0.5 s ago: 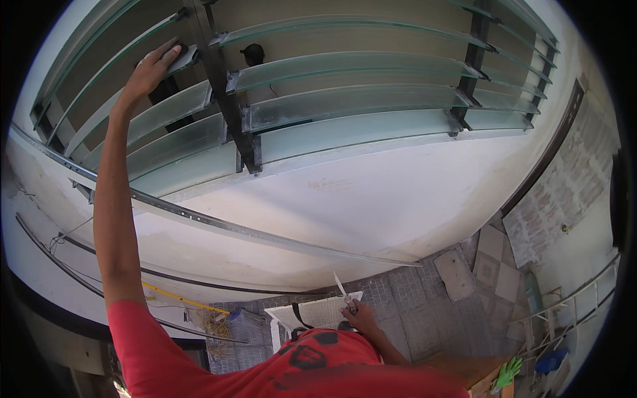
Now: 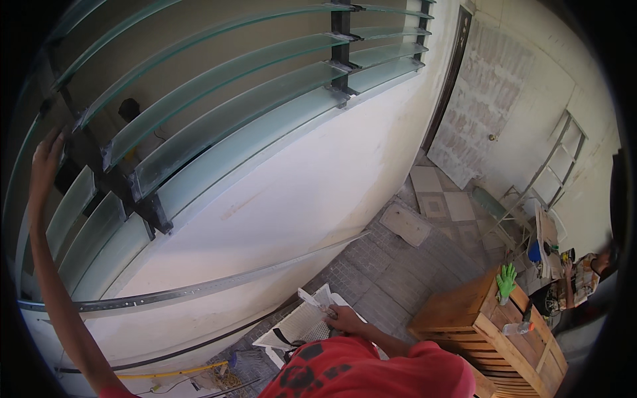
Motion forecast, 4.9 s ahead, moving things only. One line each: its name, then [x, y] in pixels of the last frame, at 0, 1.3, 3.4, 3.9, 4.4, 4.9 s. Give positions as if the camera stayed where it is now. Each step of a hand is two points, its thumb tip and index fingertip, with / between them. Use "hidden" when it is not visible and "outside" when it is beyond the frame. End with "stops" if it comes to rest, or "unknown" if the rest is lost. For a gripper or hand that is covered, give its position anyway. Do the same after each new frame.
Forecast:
dark gray sandpaper sheet: hidden [31, 207] [51, 226] [46, 219] hidden [48, 297]
small knife: [316, 302] [318, 301] [335, 290] [320, 288] [304, 297] [310, 298]
left hand: [55, 141]/[52, 133] [26, 176]/[29, 166] [40, 210]/[34, 200] [33, 203]/[28, 195] unknown
right hand: [321, 320]/[328, 313] [319, 315]/[324, 313] [337, 306]/[339, 302] [324, 307]/[327, 303] [309, 313]/[313, 308] [316, 315]/[319, 309]

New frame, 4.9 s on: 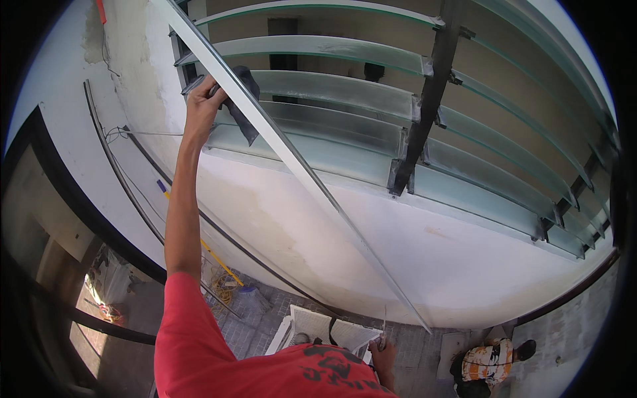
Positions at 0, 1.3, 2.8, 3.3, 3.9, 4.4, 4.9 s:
dark gray sandpaper sheet: [244, 99] [324, 51] [272, 44] [202, 59] [136, 87] [195, 69] [202, 58]
small knife: [383, 330] [367, 347] [367, 324] stops
left hand: [230, 85]/[233, 79] [317, 42]/[318, 21] [257, 48]/[274, 36] [208, 47]/[211, 45] [134, 73]/[133, 74] [194, 58]/[195, 54] [193, 60]/[197, 54]
right hand: [371, 344]/[377, 342] [356, 354]/[362, 355] [354, 334]/[359, 337] [356, 341]/[363, 338] [356, 335]/[363, 338] [353, 340]/[359, 343] [352, 338]/[358, 339]

